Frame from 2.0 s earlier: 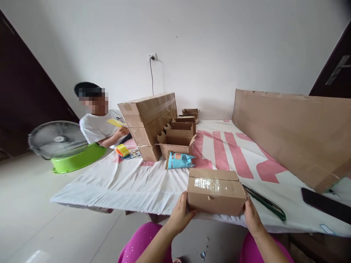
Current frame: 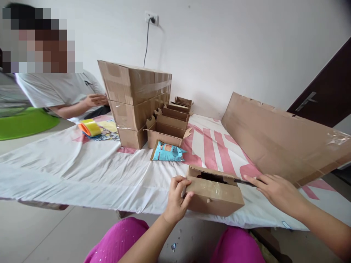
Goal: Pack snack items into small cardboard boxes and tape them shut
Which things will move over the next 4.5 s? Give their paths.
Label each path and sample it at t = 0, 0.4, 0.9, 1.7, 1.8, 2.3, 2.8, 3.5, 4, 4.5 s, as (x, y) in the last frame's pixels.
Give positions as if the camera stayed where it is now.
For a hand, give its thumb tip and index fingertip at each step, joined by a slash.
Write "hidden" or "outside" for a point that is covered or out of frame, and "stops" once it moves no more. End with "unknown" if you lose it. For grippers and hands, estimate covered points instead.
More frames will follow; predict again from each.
small brown cardboard box: (213, 192) (216, 195) (217, 193) (210, 190) (210, 190) (215, 190) (215, 190) (215, 190) (213, 185) (216, 187)
green utility knife: (247, 183) (249, 200) (259, 212) stops
left hand: (191, 191)/(190, 181) (197, 198)/(197, 200) (185, 191)/(189, 188) (184, 185)/(187, 180) (183, 183)/(184, 181) (198, 222)/(203, 223) (194, 202)/(197, 198) (196, 201)/(200, 194) (192, 199)/(198, 182) (193, 196)/(190, 178)
right hand: (261, 185)/(246, 177) (249, 203)/(243, 191) (237, 188)/(232, 180) (213, 211)/(209, 195) (213, 210)/(209, 195) (206, 236)/(204, 221) (293, 205)/(292, 208) (296, 213)/(297, 216) (213, 203)/(210, 194) (228, 185)/(231, 169)

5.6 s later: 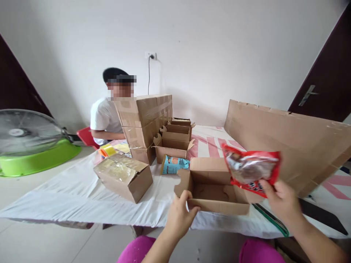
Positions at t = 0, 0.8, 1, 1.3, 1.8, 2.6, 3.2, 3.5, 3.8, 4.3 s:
small brown cardboard box: (213, 189) (181, 180) (181, 180) (181, 180) (181, 180) (173, 173) (179, 165) (181, 160) (184, 152) (175, 149)
red snack packet: (252, 169) (231, 218) (235, 225) (249, 223) (221, 134) (219, 192) stops
left hand: (193, 207)/(191, 201) (212, 228)/(212, 204) (220, 227)/(220, 211) (232, 226)/(227, 205) (214, 134)/(212, 134) (178, 188)/(172, 184) (182, 176)/(176, 174) (185, 171)/(179, 170) (188, 161)/(181, 161) (183, 176)/(181, 170)
right hand: (260, 181)/(256, 177) (247, 225)/(244, 206) (249, 238)/(247, 215) (267, 217)/(263, 204) (231, 142)/(232, 137) (231, 192)/(228, 185) stops

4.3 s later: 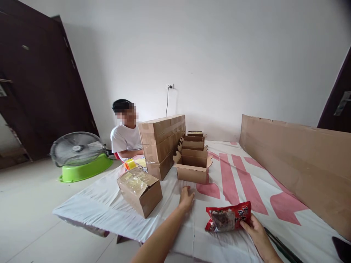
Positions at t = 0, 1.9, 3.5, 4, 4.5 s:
red snack packet: (229, 218) hidden (174, 184) (178, 177) (178, 178)

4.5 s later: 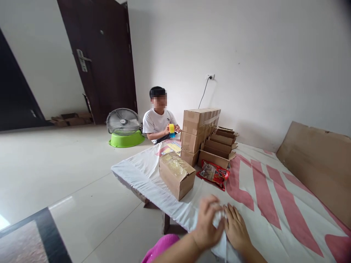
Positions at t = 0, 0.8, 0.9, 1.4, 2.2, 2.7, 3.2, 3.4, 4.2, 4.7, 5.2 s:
small cardboard box with yellowish tape: (177, 175) (248, 212) (260, 221) (261, 221) (261, 223) (262, 220) (263, 220) (264, 222) (267, 229) stops
green utility knife: hidden outside outside outside (272, 200) (330, 227) (320, 251) (325, 259) outside stops
left hand: (218, 214)/(220, 207) (222, 211)/(219, 201) (234, 232)/(228, 211) (239, 239)/(246, 218) (241, 236)/(250, 218) (241, 236)/(250, 217) (242, 239)/(249, 217) (240, 236)/(244, 217) (230, 220)/(233, 205) (233, 218)/(230, 209) (232, 216)/(230, 210)
right hand: (222, 217)/(223, 207) (263, 233)/(264, 220) (281, 244)/(279, 236) outside (252, 200)/(241, 195) (307, 224)/(281, 216) (321, 253)/(306, 237) outside/(305, 262) outside outside outside

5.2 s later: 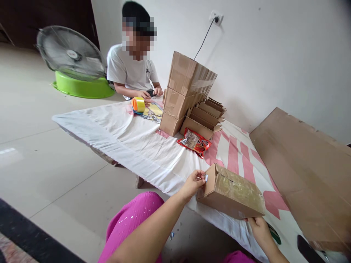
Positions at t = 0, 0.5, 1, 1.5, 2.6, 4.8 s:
left hand: (207, 181)/(206, 176) (203, 170)/(203, 173) (207, 175)/(205, 176) (208, 192)/(206, 195) (233, 237)/(232, 239) (176, 131)/(175, 129)
right hand: (246, 213)/(245, 218) (247, 214)/(246, 215) (245, 216)/(245, 217) (262, 233)/(260, 224) unknown

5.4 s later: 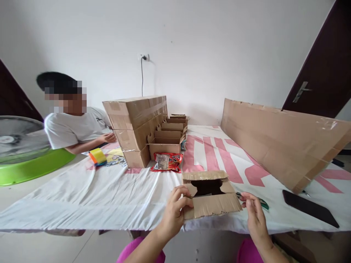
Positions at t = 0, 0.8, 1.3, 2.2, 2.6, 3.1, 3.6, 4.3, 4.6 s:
small cardboard box with yellowish tape: (210, 195) (208, 192) (205, 193) (207, 197) (207, 199) (202, 189) (190, 173) (197, 176) (196, 175)
small white and black carton: hidden hidden hidden hidden hidden (206, 184) (204, 192) (201, 205) (201, 205)
left hand: (191, 202)/(192, 208) (198, 199)/(194, 202) (192, 207)/(195, 193) (173, 203)/(186, 191) (176, 205)/(183, 203) (179, 192)/(184, 188) (168, 177)/(164, 170) (179, 176)/(176, 170) (179, 176)/(177, 170)
right hand: (247, 201)/(243, 195) (207, 209)/(200, 197) (208, 204)/(203, 196) (224, 193)/(228, 183) (209, 204)/(204, 195) (214, 184)/(206, 181) unknown

